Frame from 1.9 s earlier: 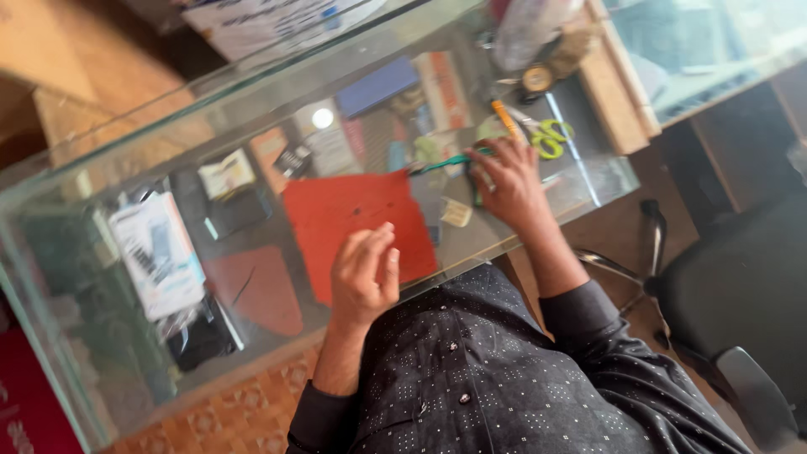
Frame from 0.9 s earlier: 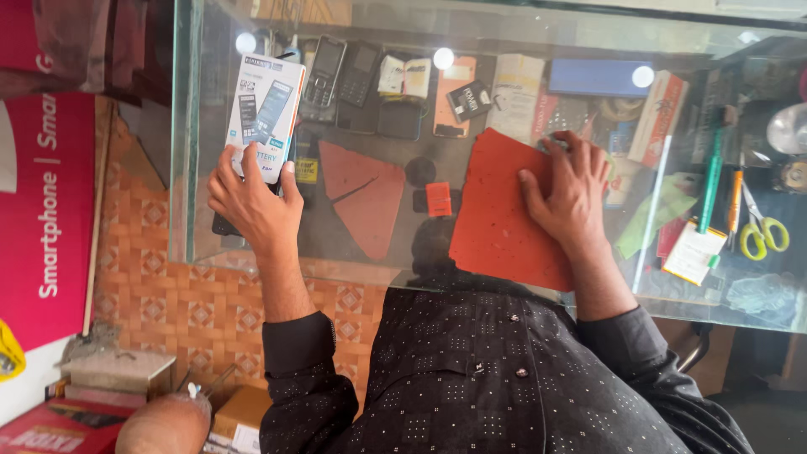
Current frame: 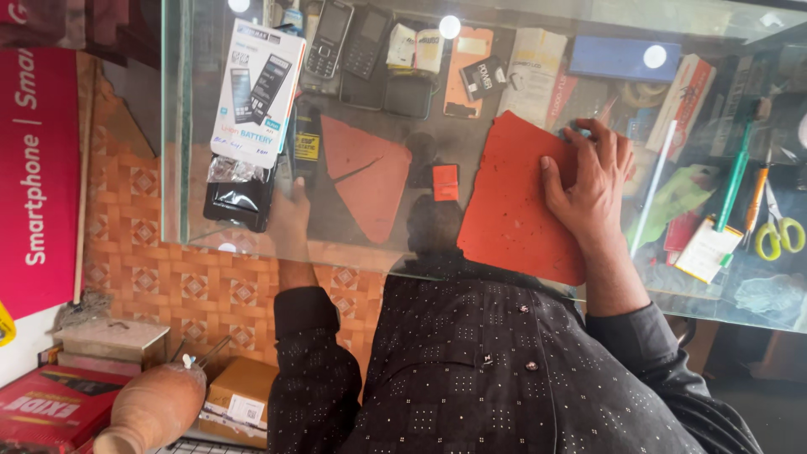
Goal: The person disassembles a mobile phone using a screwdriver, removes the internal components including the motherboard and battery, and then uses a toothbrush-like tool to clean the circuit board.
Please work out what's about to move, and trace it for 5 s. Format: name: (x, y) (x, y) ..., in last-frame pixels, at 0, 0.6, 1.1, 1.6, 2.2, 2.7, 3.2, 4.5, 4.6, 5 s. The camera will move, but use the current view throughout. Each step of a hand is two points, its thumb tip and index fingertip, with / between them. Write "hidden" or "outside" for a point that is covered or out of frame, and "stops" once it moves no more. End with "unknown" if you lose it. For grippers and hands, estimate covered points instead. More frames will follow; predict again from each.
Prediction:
black smartphone with exposed white battery: (281, 174) (283, 205) (333, 330) (502, 195) (519, 171) (506, 171) stops
orange precision screwdriver: (755, 203) (755, 203) (755, 203) (755, 203) (759, 177) (579, 162) (563, 159) (563, 159) (568, 151) (565, 149)
black motherboard cover with camera cutouts: hidden hidden hidden (532, 157) (556, 151) (538, 169) (539, 171) (542, 180) (542, 171) (536, 181)
left hand: (300, 178)/(275, 181) (304, 224)/(286, 208) (296, 367)/(334, 323) (488, 225)/(493, 218) (498, 213)/(505, 143) (519, 219)/(522, 141) (518, 208)/(521, 142) (518, 207)/(525, 154) (517, 207)/(526, 153) (518, 207)/(523, 161)
right hand: (547, 164)/(568, 134) (546, 162)/(566, 132) (547, 158)/(567, 127) (694, 179)/(723, 159) (738, 216)/(742, 206) (550, 183)/(599, 168) (529, 182)/(567, 170) (542, 187)/(566, 166) (532, 169)/(581, 151) (543, 172)/(575, 151)

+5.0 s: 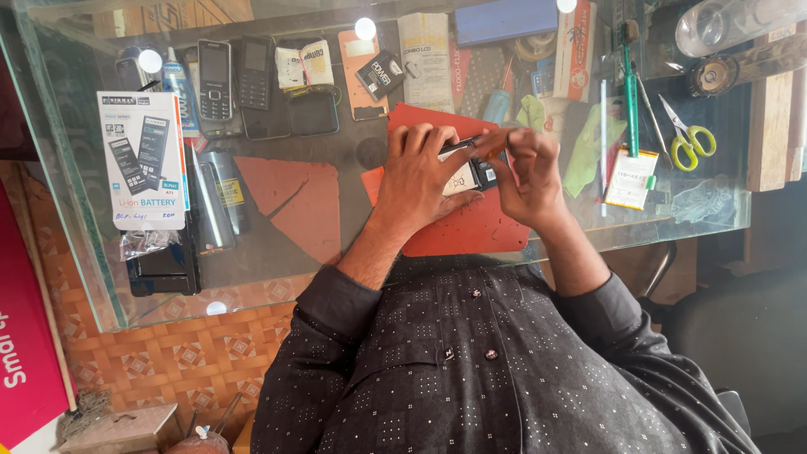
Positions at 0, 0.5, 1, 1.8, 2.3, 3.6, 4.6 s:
orange precision screwdriver: (499, 146) (507, 146) (508, 152) (545, 143) (538, 150) (538, 151) (541, 157)
left hand: (478, 198)/(469, 154) (476, 198)/(468, 154) (477, 199)/(468, 158) (465, 164)/(462, 159) (437, 137)/(437, 127) (481, 198)/(484, 160) (487, 183)/(482, 164)
right hand: (490, 159)/(512, 135) (483, 155)/(523, 122) (509, 159)/(537, 127) (520, 163)/(563, 136) (512, 159)/(542, 139) (523, 159)/(543, 139) (512, 169)/(564, 123)

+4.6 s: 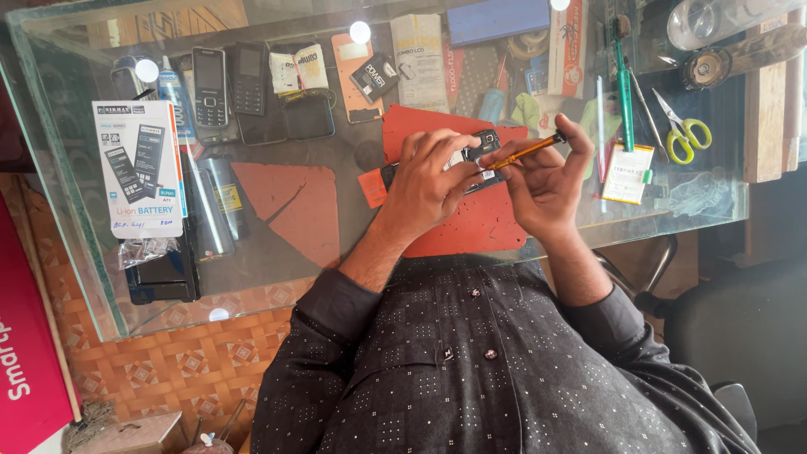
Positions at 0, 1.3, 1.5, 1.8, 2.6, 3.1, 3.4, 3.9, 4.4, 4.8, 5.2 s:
orange precision screwdriver: (523, 153) (508, 168) (496, 177) (494, 174) (497, 168) (501, 170) (519, 161) (509, 125) (487, 131) (490, 123) (490, 117)
left hand: (482, 181)/(477, 163) (417, 139)/(420, 128) (424, 143)/(426, 132) (429, 147)/(431, 135) (455, 166)/(452, 147) (445, 159)/(448, 146) (461, 189)/(461, 170) (423, 143)/(422, 134) (421, 142)/(421, 126) (417, 146)/(421, 132) (462, 186)/(452, 148)
right hand: (507, 166)/(558, 119) (490, 175)/(525, 152) (480, 196)/(508, 172) (498, 188)/(504, 165) (485, 173)/(510, 135) (498, 181)/(515, 145) (505, 173)/(550, 128) (497, 140)/(538, 110) (464, 146)/(482, 122) (468, 132)/(483, 104) (475, 128)/(501, 90)

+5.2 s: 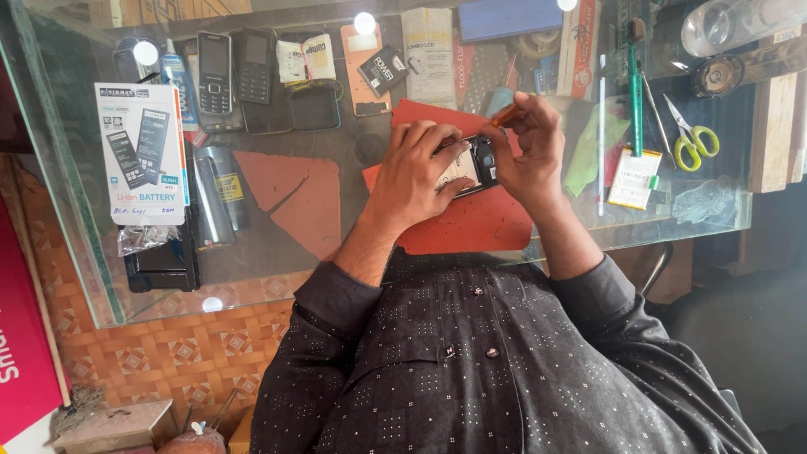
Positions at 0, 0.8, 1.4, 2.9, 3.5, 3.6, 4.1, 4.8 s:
orange precision screwdriver: (504, 116) (498, 121) (508, 116) (522, 124) (520, 124) (521, 121) (529, 119) (528, 114)
left hand: (473, 184)/(465, 146) (473, 198)/(472, 155) (472, 200)/(472, 156) (489, 187)/(475, 135) (488, 187)/(476, 133) (488, 188)/(476, 134) (496, 195)/(477, 135) (502, 185)/(487, 128)
right hand: (487, 127)/(518, 90) (493, 145)/(516, 109) (501, 129)/(531, 91) (511, 132)/(546, 111) (518, 139)/(542, 113) (505, 134)/(547, 107) (520, 125)/(553, 94) (512, 122)/(548, 88)

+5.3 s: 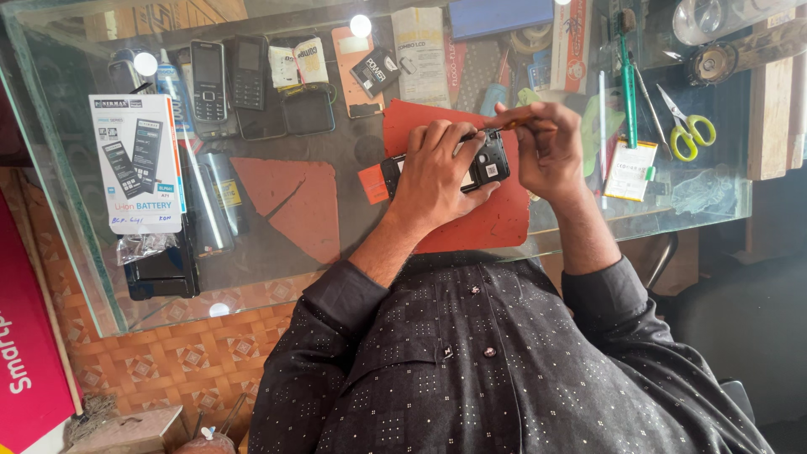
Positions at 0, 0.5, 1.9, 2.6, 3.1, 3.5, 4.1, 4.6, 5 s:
black smartphone with exposed white battery: (446, 166) (448, 168) (480, 184) (479, 181) (492, 191) (467, 193) (465, 189) (453, 181) (451, 181)
orange precision screwdriver: (514, 124) (548, 110) (509, 148) (486, 177) (495, 197) (453, 204) (573, 165) (540, 173) (521, 183)
black motherboard cover with camera cutouts: (490, 158) (492, 158) (416, 144) (425, 129) stops
left hand: (493, 188)/(480, 139) (493, 188)/(481, 137) (398, 151)/(409, 129) (383, 134)/(396, 112) (431, 169)/(419, 119) (415, 148)/(418, 121) (483, 221)/(488, 178) (474, 209)/(486, 173) (473, 207)/(484, 173)
right hand: (515, 131)/(535, 106) (534, 120)/(585, 90) (516, 149)/(490, 140) (443, 199)/(529, 128) (488, 225)/(504, 155) (475, 223)/(447, 176) (557, 172)/(596, 149) (525, 179)/(569, 167) (508, 180)/(531, 176)

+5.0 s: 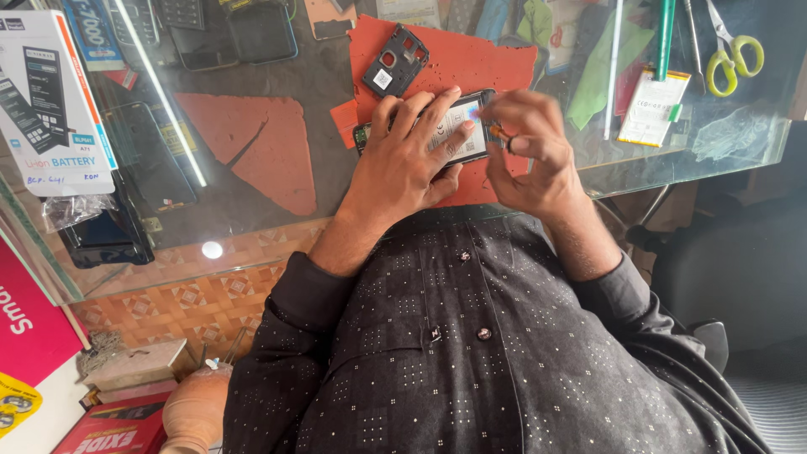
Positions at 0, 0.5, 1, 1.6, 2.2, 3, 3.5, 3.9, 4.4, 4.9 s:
orange precision screwdriver: (511, 140) (515, 112) (513, 124) (517, 120) (515, 125) (570, 94) (590, 91) (557, 85) (560, 86) (583, 66)
left hand: (456, 166)/(467, 125) (458, 166)/(467, 124) (457, 167)/(469, 126) (471, 161)/(476, 121) (483, 135)/(479, 126) (493, 139)/(486, 123) (493, 131)/(490, 126) (411, 65)/(407, 66) (414, 74)/(411, 74) (460, 153)/(433, 88)
right hand: (497, 134)/(522, 135) (493, 120)/(533, 113) (503, 131)/(536, 116) (499, 137)/(541, 110) (509, 131)/(544, 113) (543, 108)/(627, 76) (564, 98)/(653, 70) (534, 97)/(602, 75) (535, 99)/(608, 77) (583, 87)/(614, 40)

